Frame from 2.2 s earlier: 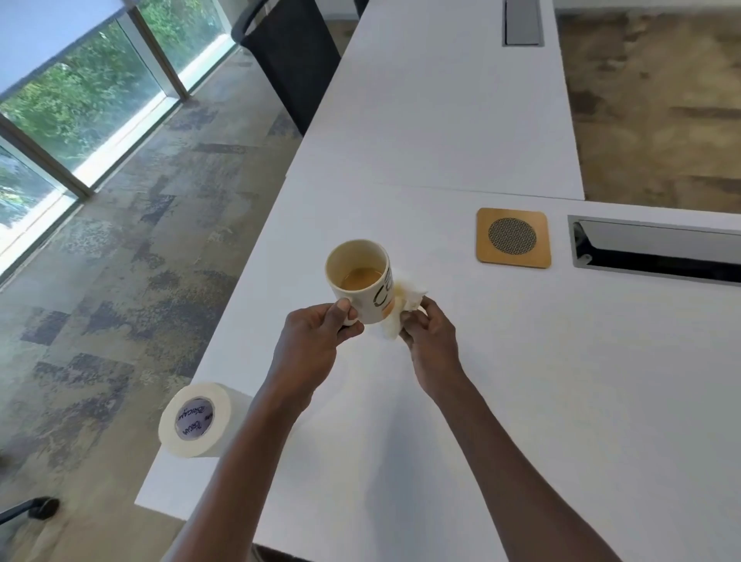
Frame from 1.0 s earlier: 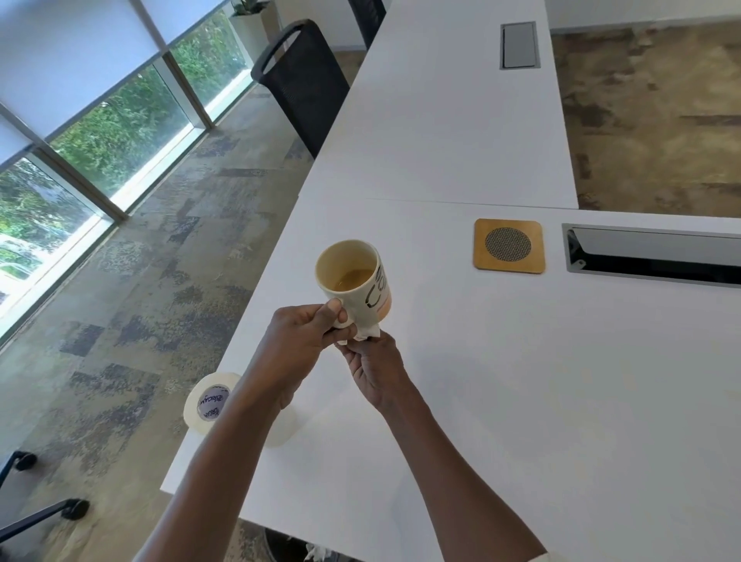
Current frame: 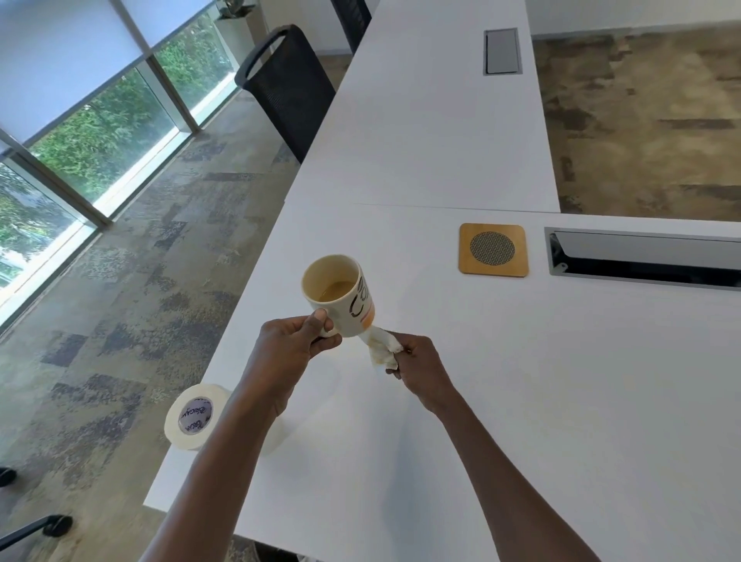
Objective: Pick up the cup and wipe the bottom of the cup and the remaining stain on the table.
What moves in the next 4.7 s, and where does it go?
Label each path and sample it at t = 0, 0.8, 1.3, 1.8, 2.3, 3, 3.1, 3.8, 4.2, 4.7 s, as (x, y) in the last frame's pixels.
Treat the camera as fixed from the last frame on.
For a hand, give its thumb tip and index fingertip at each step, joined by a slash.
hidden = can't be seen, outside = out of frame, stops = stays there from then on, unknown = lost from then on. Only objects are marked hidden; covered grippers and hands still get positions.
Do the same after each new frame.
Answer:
cream mug with black lettering: (339, 295) (353, 295) (341, 296) (330, 302) (321, 292) (336, 293) (335, 293) (340, 298) stops
crumpled white tissue: (381, 345) (394, 317) (378, 308) (352, 329) (326, 349) (341, 340) (342, 343) (414, 328) (444, 353) (448, 363)
left hand: (322, 311)/(335, 331) (336, 312)/(349, 341) (324, 312)/(336, 341) (314, 319)/(326, 345) (302, 309)/(315, 326) (317, 308)/(328, 328) (317, 309)/(327, 328) (332, 315)/(343, 324) stops
right hand: (399, 359)/(370, 339) (392, 327)/(397, 298) (363, 319)/(367, 291) (337, 333)/(341, 303) (327, 348)/(322, 327) (336, 333)/(334, 313) (340, 339)/(336, 319) (420, 339)/(413, 321) (452, 366)/(444, 344) (457, 375)/(448, 355)

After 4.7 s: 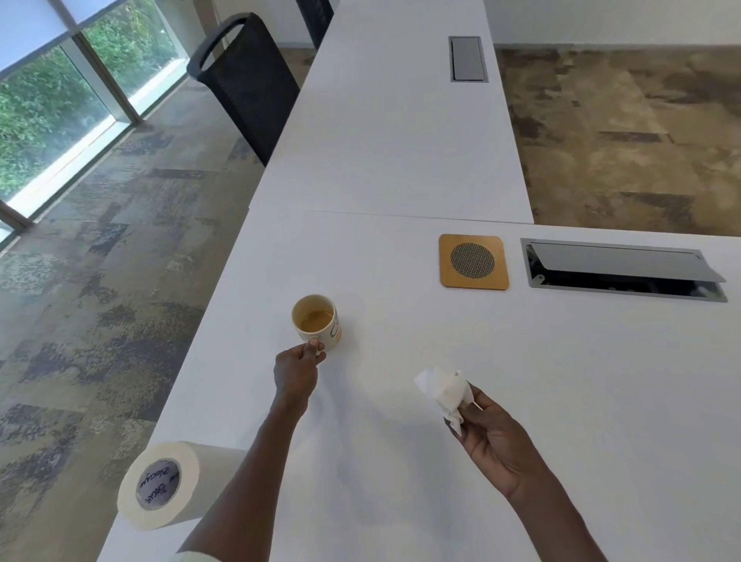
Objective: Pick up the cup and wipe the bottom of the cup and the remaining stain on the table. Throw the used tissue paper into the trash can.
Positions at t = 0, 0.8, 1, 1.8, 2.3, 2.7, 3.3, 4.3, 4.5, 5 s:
crumpled white tissue: (445, 392) (462, 392) (469, 391) (534, 403) (474, 433) (370, 541) outside hidden hidden hidden
left hand: (313, 342)/(324, 348) (330, 373)/(340, 384) (416, 395)/(416, 387) (521, 408)/(525, 403) (457, 440)/(469, 431) (358, 556)/(378, 546) outside outside outside (328, 551)/(322, 504)
right hand: (456, 405)/(444, 382) (477, 406)/(470, 385) (488, 407)/(479, 387) (552, 417)/(538, 385) (499, 474)/(473, 412) (392, 545)/(375, 535) outside outside outside (472, 523)/(469, 469)

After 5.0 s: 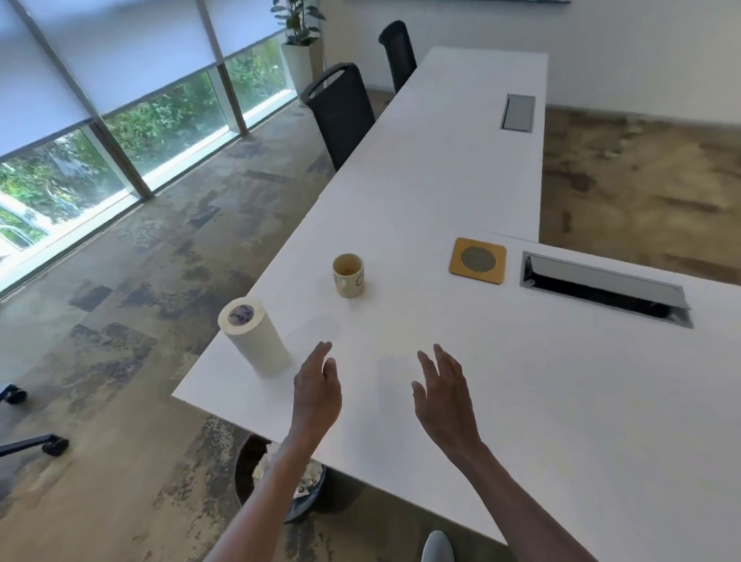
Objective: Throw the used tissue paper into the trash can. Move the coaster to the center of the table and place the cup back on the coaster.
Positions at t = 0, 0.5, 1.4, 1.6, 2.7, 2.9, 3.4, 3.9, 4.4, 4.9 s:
square wooden coaster with mesh center: (478, 260) (478, 260) (478, 260) (477, 259) (461, 300) (457, 320) (454, 335) stops
left hand: (327, 361)/(329, 345) (406, 308)/(406, 298) (443, 269)/(439, 262) (446, 270)/(447, 262) (428, 317)/(430, 304) (422, 336)/(426, 322) (415, 351)/(431, 341) (418, 347)/(420, 333) (362, 299)/(353, 299) (337, 281)/(338, 289)
right hand: (418, 385)/(424, 355) (480, 339)/(484, 319) (494, 277)/(505, 277) (491, 277)/(498, 282) (474, 327)/(490, 319) (469, 348)/(486, 340) (466, 364)/(482, 358) (468, 364)/(477, 347) (449, 327)/(461, 317) (409, 302)/(411, 294)

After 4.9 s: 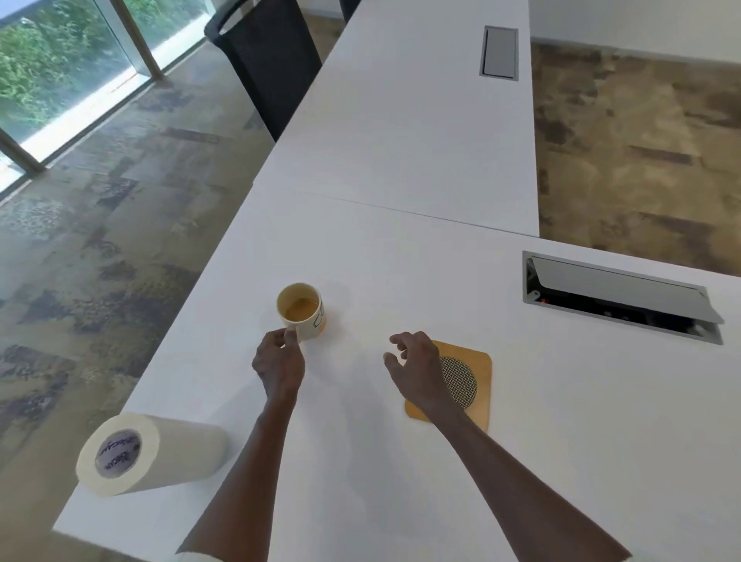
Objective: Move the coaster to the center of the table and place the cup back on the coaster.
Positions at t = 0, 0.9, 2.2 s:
cream mug with black lettering: (301, 311) (312, 312) (454, 374)
left hand: (285, 330)/(289, 335) (306, 336)/(316, 338) (444, 400)/(444, 423)
right hand: (390, 355)/(392, 341) (383, 335)/(375, 322) (504, 401)/(475, 365)

